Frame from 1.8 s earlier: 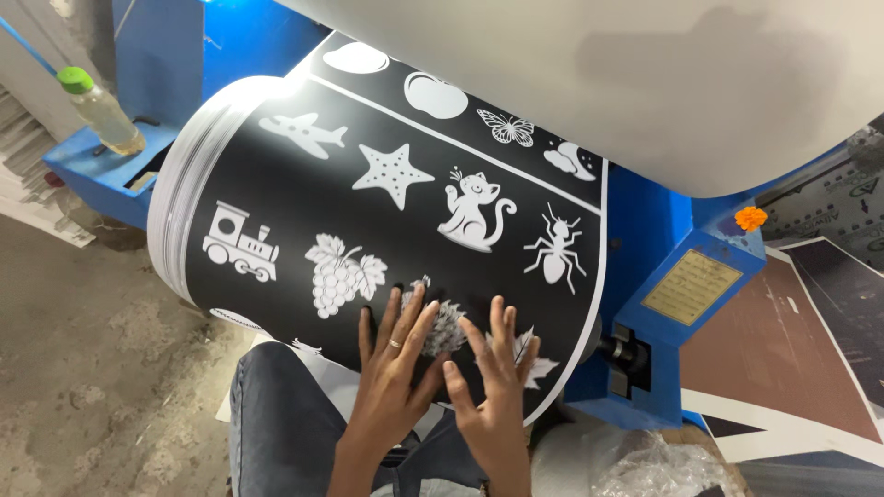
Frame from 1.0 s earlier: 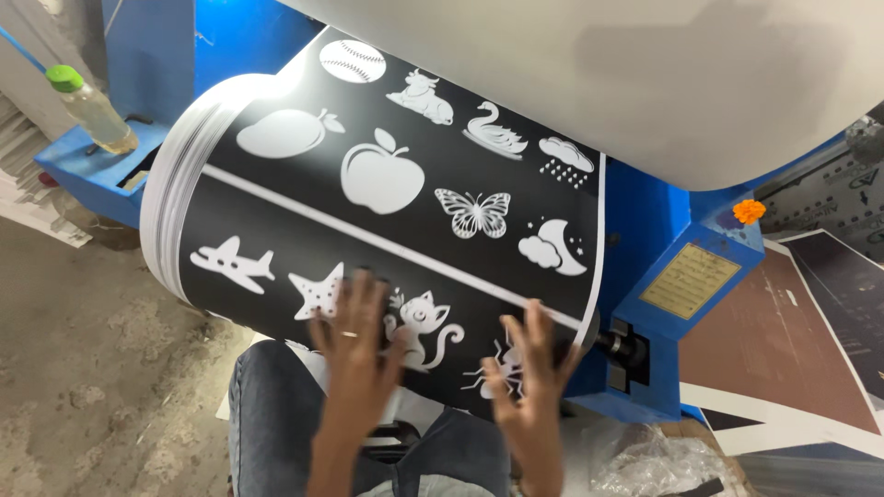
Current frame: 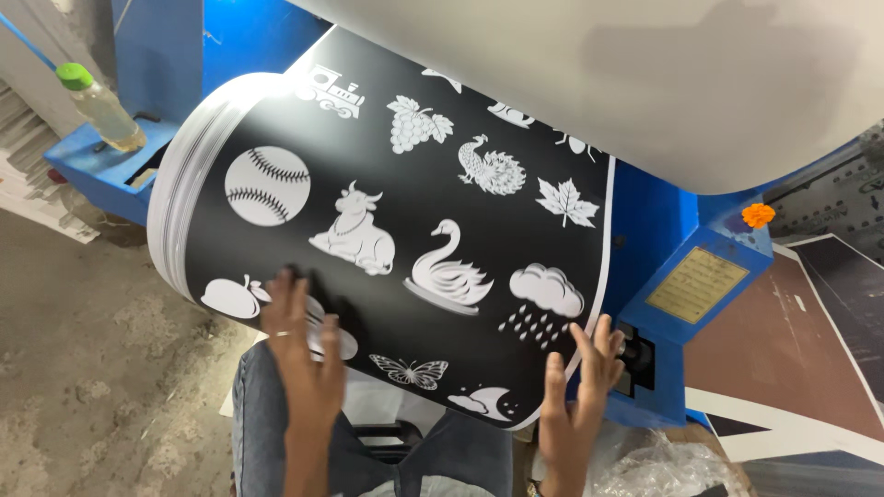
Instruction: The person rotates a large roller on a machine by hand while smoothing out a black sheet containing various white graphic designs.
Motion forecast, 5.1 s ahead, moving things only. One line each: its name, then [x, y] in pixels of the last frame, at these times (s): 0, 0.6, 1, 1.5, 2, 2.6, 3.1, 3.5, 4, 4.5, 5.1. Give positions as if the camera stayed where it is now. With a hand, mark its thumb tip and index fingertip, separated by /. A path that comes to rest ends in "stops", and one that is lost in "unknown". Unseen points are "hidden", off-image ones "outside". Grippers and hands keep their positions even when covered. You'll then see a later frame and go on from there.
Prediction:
left hand: [332, 320]/[310, 282] [331, 316]/[284, 282] [438, 345]/[427, 300] [380, 326]/[351, 279] [307, 311]/[264, 279] [308, 316]/[267, 282] [411, 332]/[394, 286] [431, 348]/[418, 299] [358, 321]/[313, 277] [363, 324]/[315, 283] [389, 328]/[345, 287]
right hand: [547, 356]/[565, 323] [541, 359]/[561, 325] [472, 362]/[486, 322] [501, 350]/[526, 313] [549, 348]/[588, 315] [513, 358]/[563, 311] [484, 361]/[538, 306] [499, 361]/[547, 312] [545, 361]/[599, 322] [499, 365]/[529, 321] [504, 365]/[505, 320]

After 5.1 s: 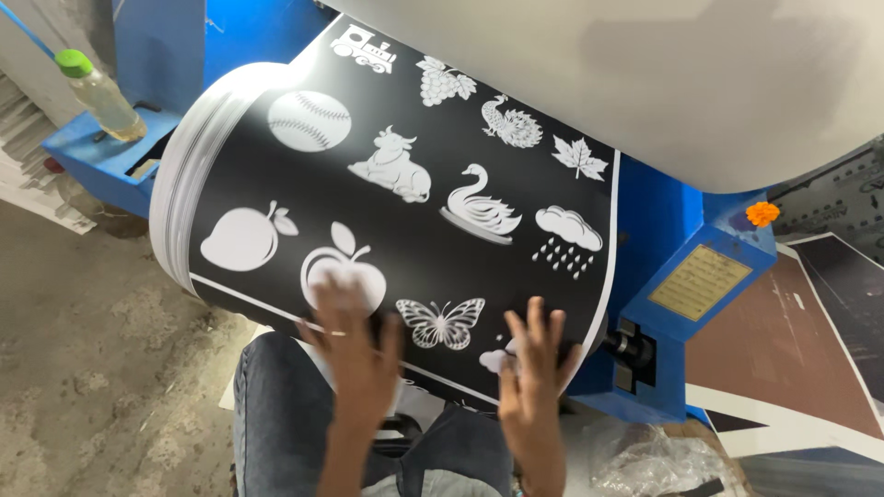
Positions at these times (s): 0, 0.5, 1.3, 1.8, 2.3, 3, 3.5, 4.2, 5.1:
left hand: [392, 320]/[349, 279] [432, 337]/[399, 286] [403, 323]/[366, 277] [439, 339]/[416, 289] [389, 321]/[352, 272] [390, 323]/[359, 276] [370, 317]/[338, 271] [452, 356]/[442, 309] [452, 326]/[449, 289]
right hand: [506, 358]/[507, 314] [474, 355]/[483, 311] [481, 350]/[502, 309] [472, 354]/[479, 315] [523, 352]/[542, 311] [530, 356]/[548, 315] [534, 353]/[549, 316] [539, 360]/[545, 334] [537, 361]/[535, 336]

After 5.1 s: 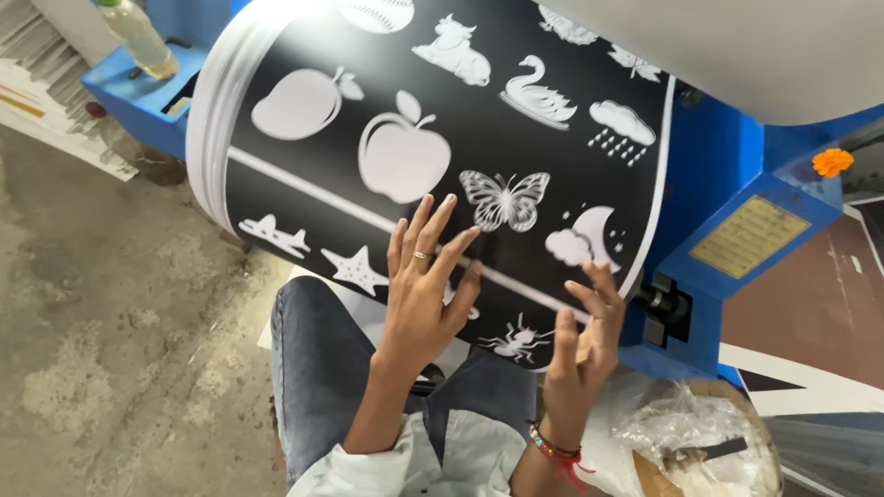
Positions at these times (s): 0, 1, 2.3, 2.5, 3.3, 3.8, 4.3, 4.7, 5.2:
large roll of black sheet with white graphics: [434, 177] [424, 175] [417, 172] [412, 172] [413, 177] [416, 169] [421, 169] [418, 175] [416, 175]
left hand: [476, 273]/[474, 234] [474, 301]/[475, 250] [447, 278]/[422, 231] [384, 253]/[348, 213] [478, 309]/[466, 252] [476, 294]/[455, 237] [424, 269]/[391, 215] [415, 266]/[383, 215] [452, 284]/[442, 235]
right hand: [565, 311]/[564, 285] [518, 307]/[544, 261] [533, 304]/[568, 262] [597, 309]/[625, 275] [482, 308]/[492, 266] [531, 300]/[547, 261] [576, 299]/[603, 264] [547, 300]/[570, 263] [487, 309]/[499, 266]

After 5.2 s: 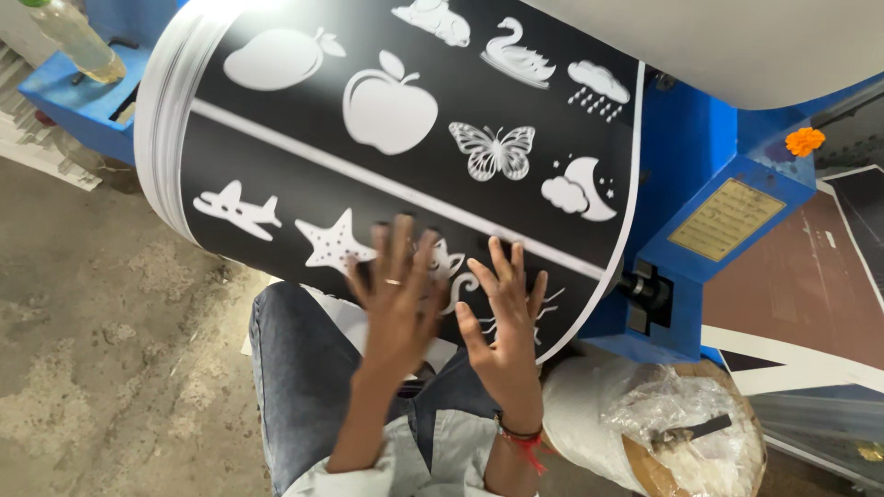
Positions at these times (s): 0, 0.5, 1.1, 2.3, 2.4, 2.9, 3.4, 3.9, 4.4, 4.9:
left hand: [433, 281]/[420, 232] [438, 288]/[422, 239] [433, 290]/[426, 245] [403, 272]/[380, 226] [439, 288]/[426, 240] [404, 273]/[380, 227] [364, 259]/[326, 215] [352, 259]/[314, 219] [412, 272]/[375, 222] [447, 290]/[422, 235]
right hand: [469, 305]/[479, 260] [462, 313]/[477, 261] [463, 316]/[467, 274] [508, 302]/[523, 259] [468, 307]/[480, 261] [491, 301]/[506, 257] [534, 297]/[552, 259] [537, 293]/[570, 255] [471, 304]/[497, 252] [447, 309]/[470, 258]

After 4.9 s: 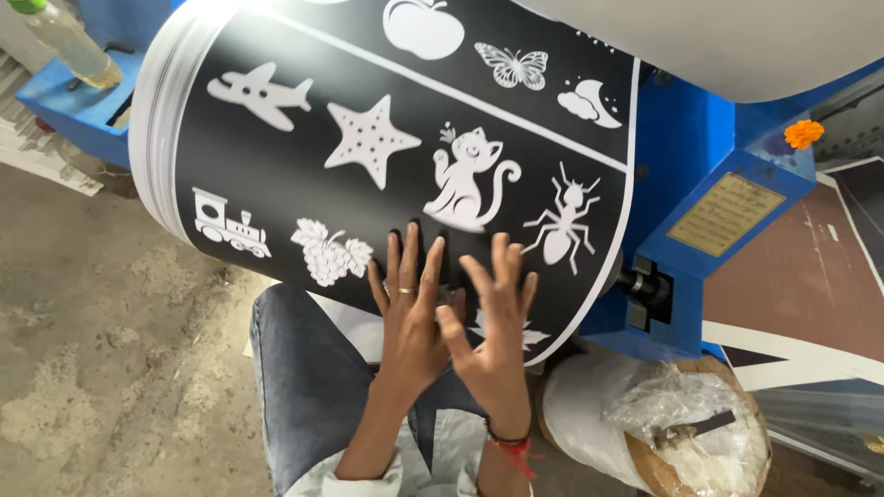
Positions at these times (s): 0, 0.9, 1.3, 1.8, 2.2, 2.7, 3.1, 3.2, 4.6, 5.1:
left hand: [451, 292]/[426, 237] [411, 275]/[383, 225] [460, 307]/[450, 246] [383, 279]/[363, 233] [418, 321]/[427, 251] [285, 308]/[345, 238] [325, 288]/[405, 237] [329, 286]/[410, 238] [425, 275]/[406, 229] [379, 265]/[354, 222]
right hand: [451, 310]/[473, 259] [506, 300]/[520, 260] [459, 312]/[462, 273] [573, 318]/[571, 312] [426, 349]/[409, 296] [351, 452]/[355, 364] [414, 389]/[407, 334] [431, 366]/[429, 311] [511, 292]/[575, 244] [571, 287]/[616, 252]

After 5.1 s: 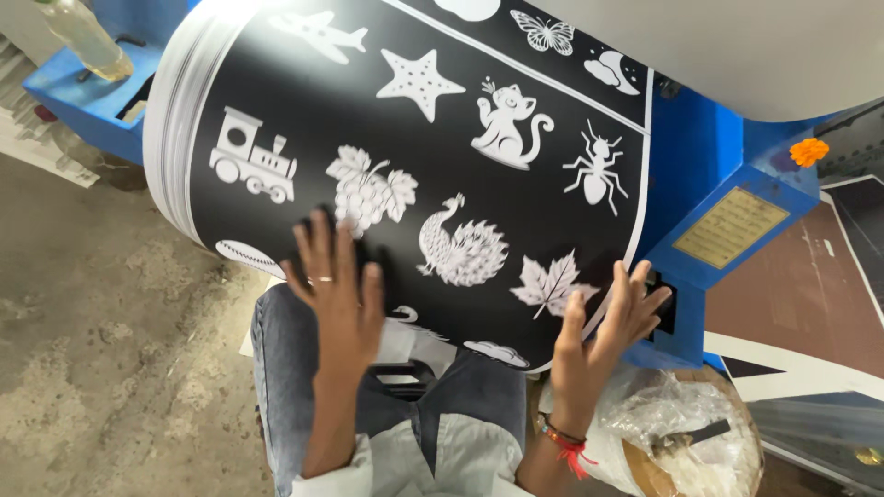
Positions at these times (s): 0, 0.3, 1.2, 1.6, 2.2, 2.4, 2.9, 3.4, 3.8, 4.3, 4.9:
left hand: [379, 264]/[355, 220] [449, 289]/[434, 242] [417, 282]/[389, 230] [425, 278]/[382, 228] [439, 285]/[409, 233] [400, 270]/[364, 220] [399, 272]/[365, 225] [433, 282]/[405, 233] [443, 288]/[417, 239] [397, 275]/[367, 228] [418, 274]/[391, 229]
right hand: [570, 292]/[615, 258] [487, 298]/[514, 254] [571, 299]/[583, 261] [515, 297]/[519, 260] [496, 302]/[506, 263] [542, 297]/[559, 257] [525, 299]/[538, 263] [493, 305]/[493, 275] [512, 307]/[512, 275] [536, 302]/[553, 263] [520, 296]/[551, 257]

